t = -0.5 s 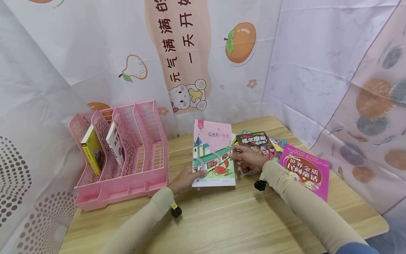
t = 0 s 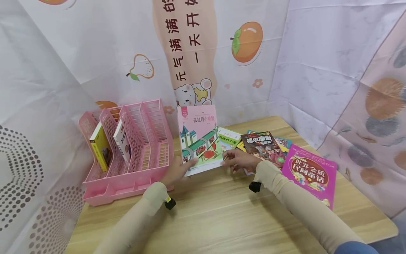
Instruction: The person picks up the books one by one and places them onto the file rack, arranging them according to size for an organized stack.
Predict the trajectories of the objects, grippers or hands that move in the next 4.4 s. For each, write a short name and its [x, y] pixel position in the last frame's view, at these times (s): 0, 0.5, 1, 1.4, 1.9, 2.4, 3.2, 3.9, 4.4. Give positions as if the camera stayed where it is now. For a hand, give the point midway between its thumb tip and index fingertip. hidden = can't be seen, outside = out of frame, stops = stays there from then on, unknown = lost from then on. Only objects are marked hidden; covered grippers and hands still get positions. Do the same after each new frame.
light pink book with crab cover: [200, 139] [184, 129] [166, 127] [150, 129] [141, 131] [133, 132] [100, 127] [54, 125] [56, 134]
left hand: [200, 160] [186, 149] [171, 150] [157, 151] [150, 155] [143, 154] [116, 148] [82, 145] [81, 151]
right hand: [226, 163] [215, 168] [192, 170] [179, 169] [167, 165] [168, 167] [169, 167] stops

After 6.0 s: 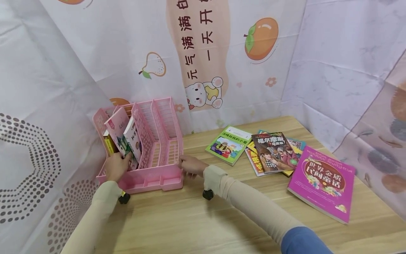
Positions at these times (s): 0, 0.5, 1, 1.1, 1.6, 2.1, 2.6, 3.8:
light pink book with crab cover: [119, 132] [127, 134] stops
left hand: [130, 158] [136, 161] [136, 161] [135, 160] [170, 151] [194, 152] [206, 155] [242, 170]
right hand: [181, 167] [181, 166] [185, 167] [188, 167] [202, 154] [224, 152] [249, 151] [324, 167]

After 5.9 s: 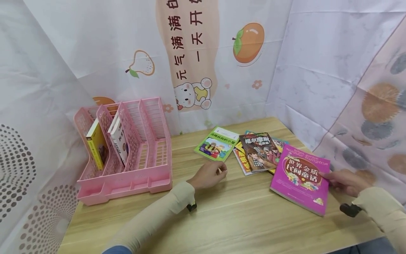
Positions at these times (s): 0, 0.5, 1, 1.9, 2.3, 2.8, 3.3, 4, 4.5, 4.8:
magenta folk tales book: [301, 177] [299, 173] [285, 159] [248, 157] [241, 156] [227, 148] [211, 143] [194, 138] [178, 136] [168, 135]
left hand: [231, 174] [229, 173] [230, 172] [242, 178] [237, 174] [224, 169] [212, 164] [196, 160] [181, 158] [174, 159]
right hand: [330, 179] [323, 168] [308, 155] [268, 148] [262, 145] [259, 148] [252, 150] [237, 153] [227, 157] [222, 157]

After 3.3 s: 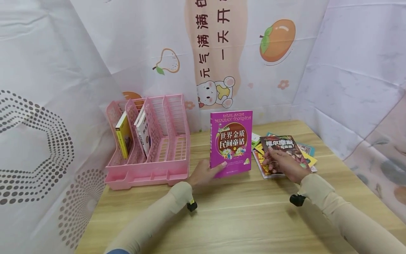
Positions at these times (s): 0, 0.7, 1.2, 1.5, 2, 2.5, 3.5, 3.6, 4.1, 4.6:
magenta folk tales book: [231, 143] [214, 137] [198, 133] [189, 132] [174, 132] [165, 131] [150, 129] [147, 129] [132, 128] [121, 126]
left hand: [230, 164] [214, 159] [200, 155] [193, 155] [180, 155] [171, 153] [157, 152] [156, 151] [142, 149] [131, 153]
right hand: [272, 154] [256, 155] [246, 158] [240, 158] [225, 161] [204, 162] [188, 163] stops

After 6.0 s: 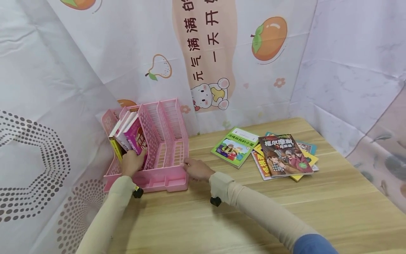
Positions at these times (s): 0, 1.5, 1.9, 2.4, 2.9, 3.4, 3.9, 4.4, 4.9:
left hand: [145, 154] [175, 144] [200, 149] [216, 153] [227, 158] [222, 154] [222, 158] [226, 162] [226, 164]
right hand: [185, 168] [200, 160] [218, 158] [245, 155] [269, 154] [294, 157] [277, 163] [252, 164] [252, 158]

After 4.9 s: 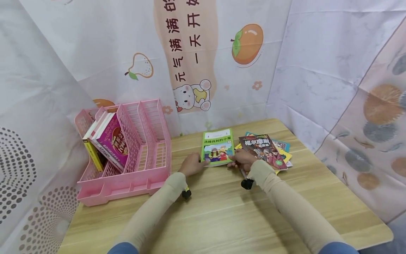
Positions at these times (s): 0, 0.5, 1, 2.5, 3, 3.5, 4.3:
green and white storybook: [218, 147] [216, 136] [214, 139] [176, 123] [155, 125] [145, 125] [121, 128]
left hand: [209, 164] [214, 160] [219, 159] [182, 150] [163, 146] [157, 151] [136, 150]
right hand: [234, 156] [236, 150] [234, 153] [206, 163] [187, 167] [171, 168] [169, 169]

